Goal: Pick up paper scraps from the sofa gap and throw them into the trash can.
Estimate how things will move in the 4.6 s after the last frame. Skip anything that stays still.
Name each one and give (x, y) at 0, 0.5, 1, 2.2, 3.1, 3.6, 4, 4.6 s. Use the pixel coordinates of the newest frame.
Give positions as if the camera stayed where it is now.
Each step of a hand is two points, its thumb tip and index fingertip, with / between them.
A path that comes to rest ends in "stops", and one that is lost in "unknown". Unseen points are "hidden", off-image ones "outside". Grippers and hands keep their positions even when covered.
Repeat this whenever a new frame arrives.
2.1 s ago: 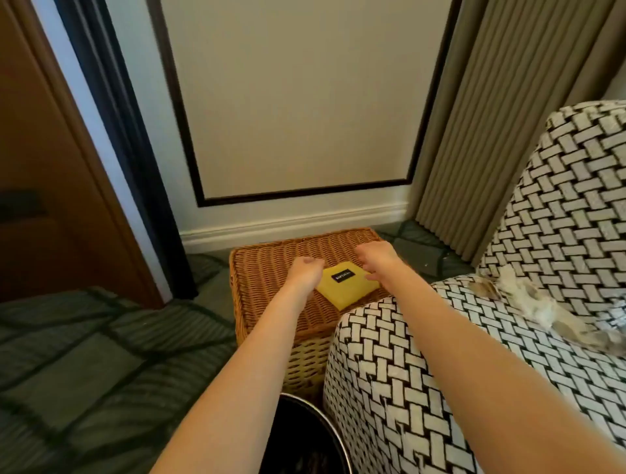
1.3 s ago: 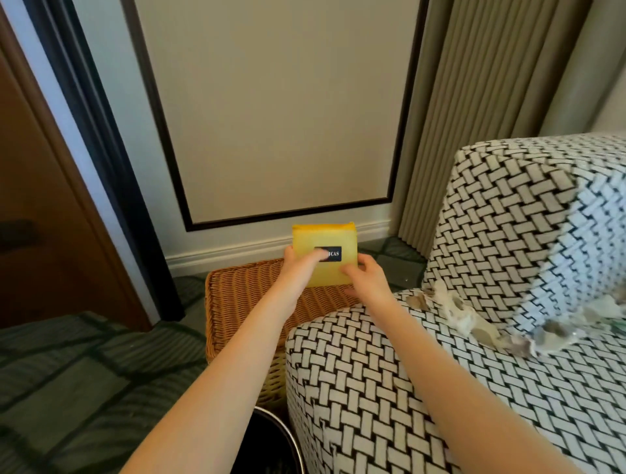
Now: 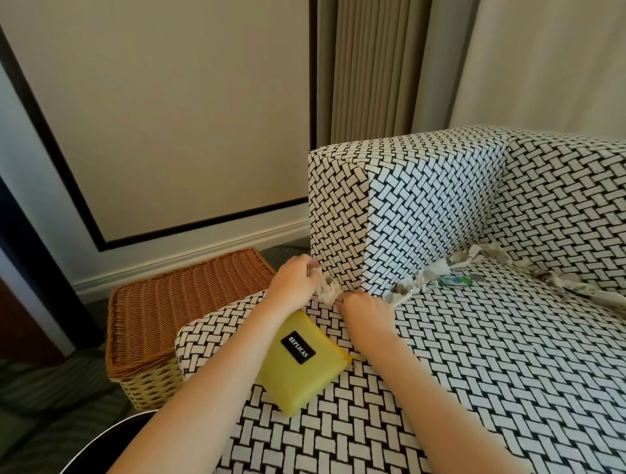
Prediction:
bunch of white paper scraps: (330, 291) (341, 297) (334, 296) (365, 305) (369, 309) (354, 309) (359, 300) (350, 305)
left hand: (318, 267)/(320, 260) (338, 286)/(325, 280) (334, 275)/(334, 281) (353, 309)/(347, 321) (358, 307)/(357, 318) (353, 287)/(354, 302) (368, 303)/(360, 311) (376, 335)/(368, 326)
right hand: (348, 304)/(344, 302) (357, 305)/(357, 305) (361, 306)/(352, 300) (387, 293)/(392, 296) (386, 291)/(383, 297) (370, 300)/(367, 317) (371, 303)/(369, 297) (393, 282)/(389, 295)

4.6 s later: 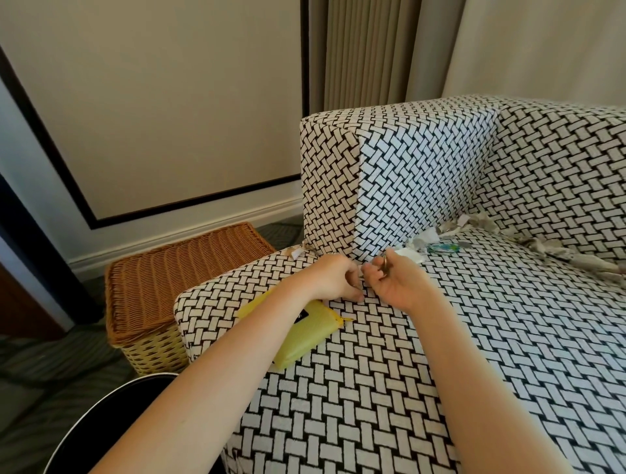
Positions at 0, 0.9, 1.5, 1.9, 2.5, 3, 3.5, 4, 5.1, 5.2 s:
yellow pouch with black label: (301, 330) (301, 330) (295, 310) (291, 312) (301, 305) stops
bunch of white paper scraps: (342, 271) (325, 279) (325, 279) (325, 279) (331, 272) (319, 270) (316, 272) (329, 280) (359, 266) (360, 266)
few silver coins: (383, 265) (360, 277) (328, 262) hidden hidden hidden hidden hidden hidden hidden
left hand: (367, 298)/(359, 289) (353, 267)/(350, 260) (302, 295)/(309, 275) (308, 272)/(311, 277) (312, 240)/(308, 230) (318, 249)/(307, 246) (304, 235)/(309, 240) (319, 260)/(315, 254) (342, 266)/(339, 266) (345, 264)/(339, 264)
right hand: (384, 249)/(379, 260) (347, 264)/(338, 260) (323, 270)/(300, 267) (316, 274)/(302, 263) (327, 280)/(321, 249) (323, 272)/(320, 251) (336, 265)/(325, 256) (341, 264)/(326, 259) (361, 266)/(371, 265) (369, 264)/(370, 267)

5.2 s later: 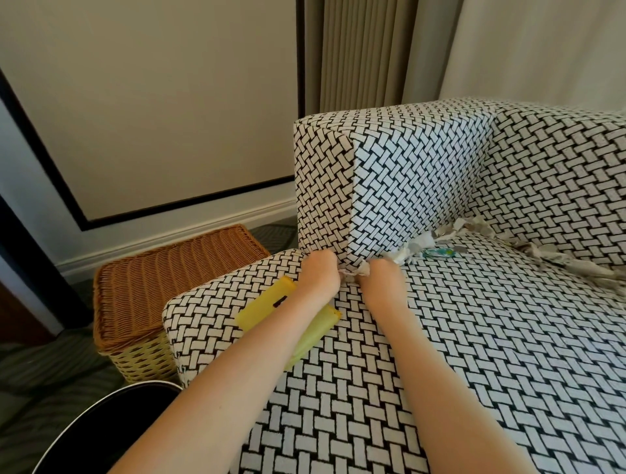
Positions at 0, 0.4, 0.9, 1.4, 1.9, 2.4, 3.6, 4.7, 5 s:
bunch of white paper scraps: (355, 271) (381, 249) (374, 265) (373, 263) (378, 255) (375, 257) (381, 260) (384, 273) (292, 246)
left hand: (339, 269)/(334, 268) (348, 260)/(350, 262) (358, 268)/(341, 268) (345, 267)/(343, 268) (380, 252)/(365, 262) (365, 257)/(368, 255) (379, 263)/(379, 268) (324, 277)/(344, 275) (253, 258)/(263, 255)
right hand: (364, 269)/(365, 272) (375, 242)/(379, 246) (381, 269)/(375, 269) (373, 268)/(378, 267) (373, 253)/(372, 260) (381, 254)/(388, 250) (384, 265)/(384, 267) (362, 263)/(365, 264) (258, 250)/(261, 249)

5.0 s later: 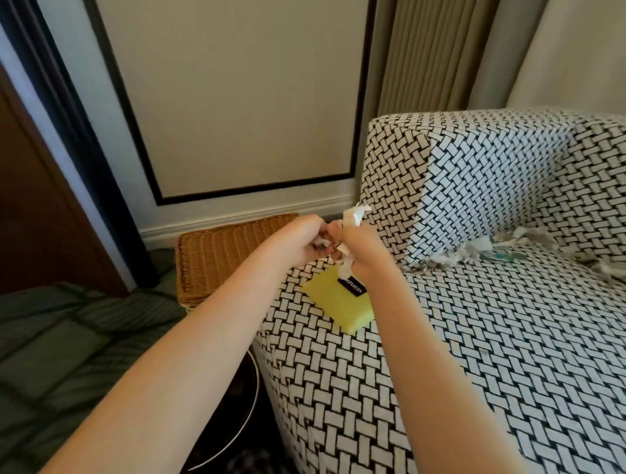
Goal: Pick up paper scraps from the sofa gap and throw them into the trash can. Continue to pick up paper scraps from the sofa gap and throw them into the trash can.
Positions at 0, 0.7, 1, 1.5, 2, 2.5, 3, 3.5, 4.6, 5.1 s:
bunch of white paper scraps: (349, 235) (225, 332) (206, 402) (206, 402) (206, 402) (206, 402) hidden hidden hidden hidden
paper scraps with blue-green wrapper: (496, 255) (496, 255) (496, 255) (496, 255) (496, 255) (496, 255) (496, 255) (479, 253) hidden (499, 244)
left hand: (324, 236)/(335, 234) (189, 322)/(192, 333) (188, 339)/(190, 342) (230, 281)/(235, 278) (399, 256)/(402, 249) (415, 271)/(420, 267) (434, 256)/(440, 253) (434, 254)/(436, 255) (474, 250)/(479, 247) (488, 235)/(493, 240)
right hand: (328, 230)/(329, 230) (177, 335)/(198, 336) (180, 360)/(198, 355) (238, 270)/(230, 269) (402, 250)/(397, 252) (460, 267)/(448, 264) (449, 258)/(451, 255) (504, 252)/(506, 247) (476, 236)/(470, 239) (532, 238)/(524, 245)

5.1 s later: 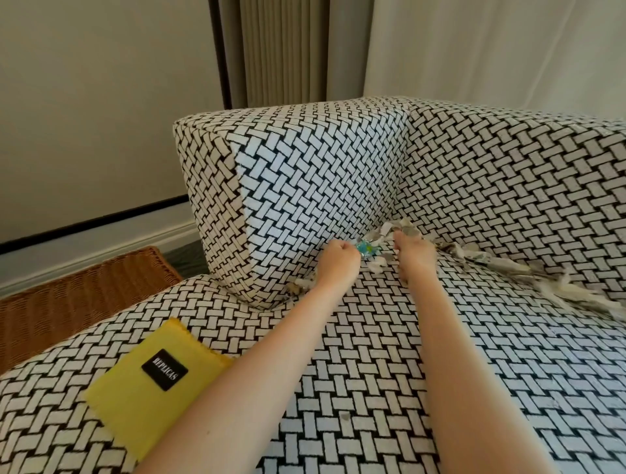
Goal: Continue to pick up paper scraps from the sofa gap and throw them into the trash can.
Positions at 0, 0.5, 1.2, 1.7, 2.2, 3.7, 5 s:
yellow pouch with black label: (155, 384) (155, 384) (155, 384) (159, 390) (162, 368) (179, 371) (179, 371)
handful of silver coins: hidden hidden (290, 302) (256, 317) (229, 307) hidden hidden
left hand: (351, 243)/(357, 247) (343, 252)/(357, 251) (277, 245)/(306, 249) (153, 344)/(204, 327) (175, 307)/(176, 313) (276, 305)/(256, 309) (302, 291)/(319, 287)
right hand: (396, 236)/(389, 246) (392, 252)/(387, 263) (269, 290)/(275, 289) (247, 306)/(237, 296) (198, 301)/(187, 300) (278, 296)/(333, 253) (350, 266)/(350, 279)

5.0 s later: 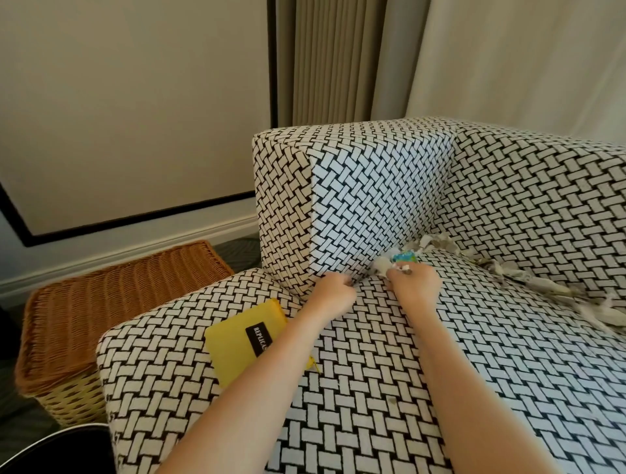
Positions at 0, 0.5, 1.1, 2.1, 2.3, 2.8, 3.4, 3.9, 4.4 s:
paper scraps with blue-green wrapper: (401, 259) (419, 262) (420, 259) (413, 263) (408, 261) (397, 258) (406, 268) (406, 261) (399, 260)
left hand: (349, 290)/(363, 288) (402, 258)/(388, 251) (401, 266)/(398, 246) (409, 263)/(402, 260) (390, 256)/(397, 261) (395, 256)/(397, 263) (409, 251)/(399, 267) (406, 255)/(408, 258) (396, 252)/(397, 254)
right hand: (392, 272)/(393, 283) (396, 284)/(399, 288) (402, 267)/(440, 238) (425, 268)/(420, 254) (419, 266)/(416, 246) (404, 269)/(398, 260) (405, 271)/(400, 261) (413, 266)/(403, 255) (411, 251)/(403, 241)

